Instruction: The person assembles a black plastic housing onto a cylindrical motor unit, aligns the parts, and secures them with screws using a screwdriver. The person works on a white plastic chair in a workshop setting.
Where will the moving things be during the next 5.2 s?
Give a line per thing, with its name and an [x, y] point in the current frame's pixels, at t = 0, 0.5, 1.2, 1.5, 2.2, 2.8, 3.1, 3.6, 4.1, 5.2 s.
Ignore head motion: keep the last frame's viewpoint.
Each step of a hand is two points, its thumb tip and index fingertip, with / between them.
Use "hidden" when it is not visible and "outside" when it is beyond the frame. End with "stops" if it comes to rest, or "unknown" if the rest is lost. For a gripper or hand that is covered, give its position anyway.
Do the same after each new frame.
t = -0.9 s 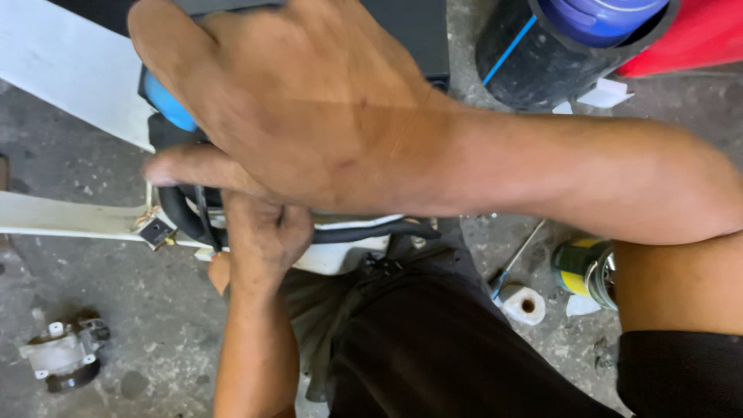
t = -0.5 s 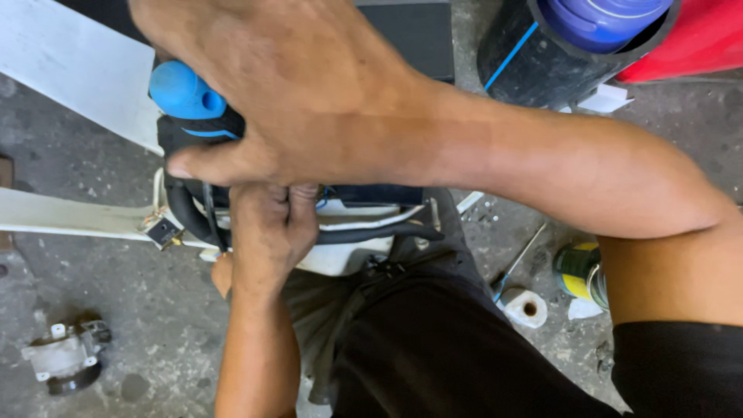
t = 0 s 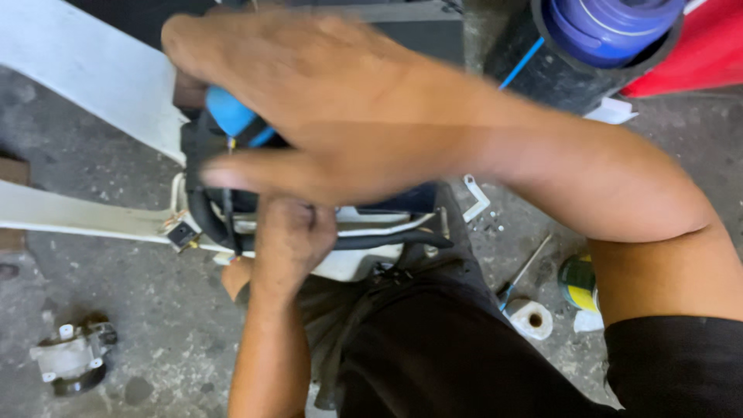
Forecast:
blue and black screwdriver: [241, 120] [269, 152] [253, 165] [268, 121] [274, 131] [278, 125] [225, 171] [269, 161] [215, 213] [281, 159]
left hand: [330, 184]/[330, 190] [346, 181]/[336, 182] [342, 192]/[333, 188] [337, 179]/[332, 180] [345, 194]/[336, 196] [309, 177]/[310, 172] [235, 205]/[236, 188] [205, 206]/[211, 186] [221, 234]/[212, 205] [265, 258]/[277, 253]
right hand: [249, 161]/[231, 71] [215, 167]/[192, 114] [178, 138]/[178, 132] [200, 83]/[189, 63] [222, 141]/[227, 140] [210, 80]/[210, 73] [184, 176]/[185, 184] [225, 84]/[229, 98] [162, 129]/[183, 146] [253, 67]/[256, 104]

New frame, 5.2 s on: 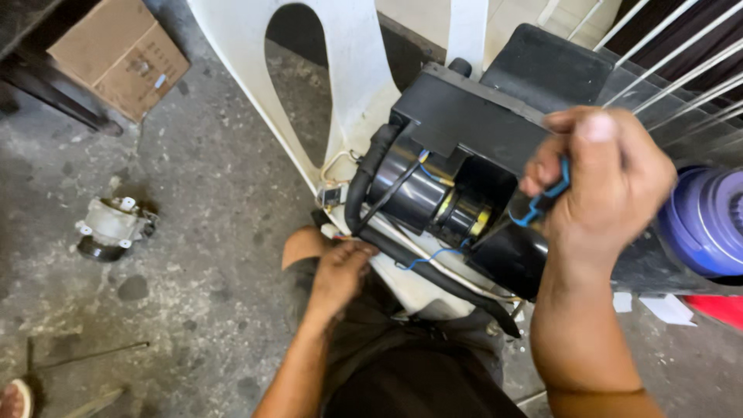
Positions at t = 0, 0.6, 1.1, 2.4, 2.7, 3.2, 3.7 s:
blue and black screwdriver: [536, 203] [542, 204] [541, 195] [538, 174] [524, 172] [515, 204] hidden
left hand: [364, 252]/[374, 254] [385, 200]/[364, 178] [379, 206]/[356, 185] [340, 168]/[348, 152] [344, 177]/[358, 177] [336, 179]/[346, 171] [394, 211]/[391, 198]
right hand: [581, 142]/[544, 160] [581, 136]/[546, 139] [563, 119]/[528, 118] [597, 175]/[581, 162] [577, 201]/[563, 186] [613, 232]/[595, 202] unknown

